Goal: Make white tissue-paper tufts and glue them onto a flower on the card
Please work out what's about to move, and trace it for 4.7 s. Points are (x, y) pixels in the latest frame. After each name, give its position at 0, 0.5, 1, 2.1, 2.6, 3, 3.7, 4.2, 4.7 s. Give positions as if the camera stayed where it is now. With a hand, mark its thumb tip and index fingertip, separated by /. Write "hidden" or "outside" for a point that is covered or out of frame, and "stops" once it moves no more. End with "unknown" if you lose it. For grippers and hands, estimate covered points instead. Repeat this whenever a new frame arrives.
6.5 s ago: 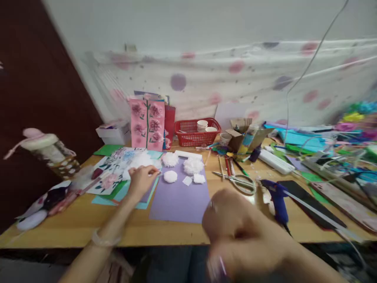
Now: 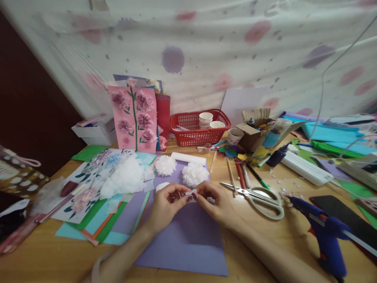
left hand: (191, 196)/(188, 195) (187, 196)/(181, 199) (190, 199)/(181, 201) (187, 192)/(187, 186) (186, 196)/(191, 193) (186, 197)/(190, 196) (169, 183)/(174, 184) (187, 196)/(191, 191) (177, 186)/(175, 184)

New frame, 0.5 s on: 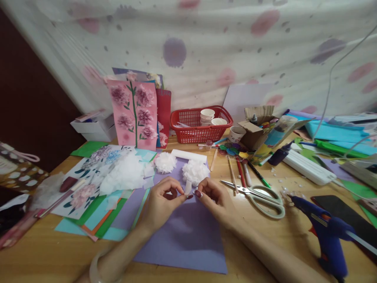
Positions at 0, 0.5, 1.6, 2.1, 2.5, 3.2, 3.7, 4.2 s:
left hand: (187, 193)/(182, 197) (190, 196)/(181, 198) (187, 190)/(188, 183) (187, 194)/(191, 191) (186, 194)/(191, 193) (169, 180)/(175, 181) (187, 193)/(192, 189) (177, 183)/(175, 181)
right hand: (196, 191)/(200, 197) (194, 191)/(196, 199) (195, 194)/(195, 200) (195, 194)/(194, 199) (194, 192)/(194, 200) (199, 188)/(199, 196) (193, 192)/(191, 200) (198, 190)/(201, 200)

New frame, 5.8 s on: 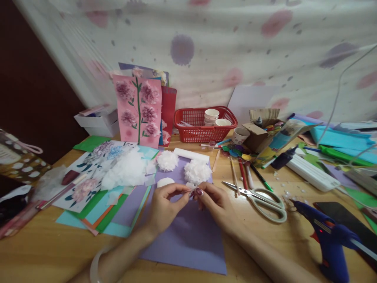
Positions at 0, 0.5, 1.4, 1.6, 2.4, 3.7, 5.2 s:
small white tissue square: (192, 188) (191, 191) (192, 188) (193, 188) (193, 187) (127, 169) hidden
left hand: (189, 194)/(191, 194) (194, 197)/(188, 201) (190, 194)/(192, 193) (190, 195)/(192, 193) (187, 188)/(186, 188) (124, 169)/(121, 167) (186, 195)/(190, 193)
right hand: (197, 189)/(196, 201) (197, 191)/(197, 202) (196, 193)/(194, 196) (196, 193)/(193, 199) (194, 193)/(197, 200) (206, 183)/(209, 187) (206, 194)/(207, 194)

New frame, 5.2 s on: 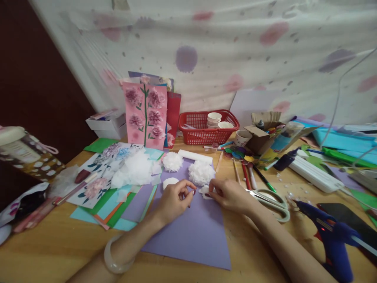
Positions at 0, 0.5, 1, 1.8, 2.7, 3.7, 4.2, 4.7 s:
small white tissue square: (204, 190) (205, 189) (199, 189) (201, 189) (195, 195) (185, 186) (191, 196) (193, 202)
thin white stick: hidden hidden hidden hidden (207, 193) (199, 187) hidden hidden
left hand: (191, 193)/(195, 191) (193, 196)/(198, 195) (199, 191)/(197, 187) (198, 192)/(193, 194) (195, 187)/(188, 188) (189, 186)/(189, 176) (195, 201)/(194, 177) (193, 200)/(195, 180)
right hand: (210, 193)/(211, 193) (209, 191)/(211, 193) (201, 185)/(205, 191) (204, 188)/(208, 195) (209, 184)/(206, 184) (204, 191)/(206, 196) (196, 199)/(199, 200) (197, 202)/(198, 201)

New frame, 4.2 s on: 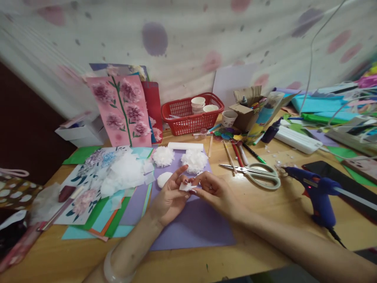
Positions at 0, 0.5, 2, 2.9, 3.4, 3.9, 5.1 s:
small white tissue square: (187, 187) (189, 192) (186, 174) (192, 182) (192, 188) (198, 177) (193, 180)
left hand: (191, 191)/(187, 167) (188, 190)/(188, 169) (186, 177)/(180, 168) (199, 187)/(188, 189) (205, 198)/(192, 195) (193, 186)/(198, 181) (188, 183)/(195, 180)
right hand: (191, 188)/(195, 188) (193, 191)/(194, 190) (222, 149)/(221, 144) (200, 186)/(205, 198) (195, 192)/(200, 199) (200, 177)/(200, 187) (195, 183)/(195, 188)

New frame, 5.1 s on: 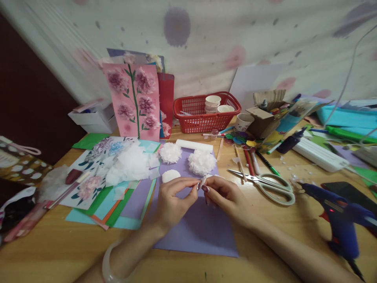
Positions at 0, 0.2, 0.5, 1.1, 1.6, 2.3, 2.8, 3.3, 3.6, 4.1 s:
left hand: (195, 186)/(204, 185) (195, 186)/(203, 184) (196, 187)/(203, 184) (194, 187)/(197, 183) (192, 182)/(196, 181) (187, 183)/(200, 185) (195, 186)/(205, 181) (195, 186)/(206, 181) (198, 188)/(207, 182) (188, 173)/(189, 172)
right hand: (204, 188)/(201, 192) (205, 186)/(201, 191) (205, 186)/(202, 191) (202, 195)/(204, 194) (206, 190)/(207, 198) (204, 190)/(208, 200) (207, 191)/(208, 206) (206, 189)/(209, 207) (206, 189)/(207, 204) (208, 192)/(208, 202)

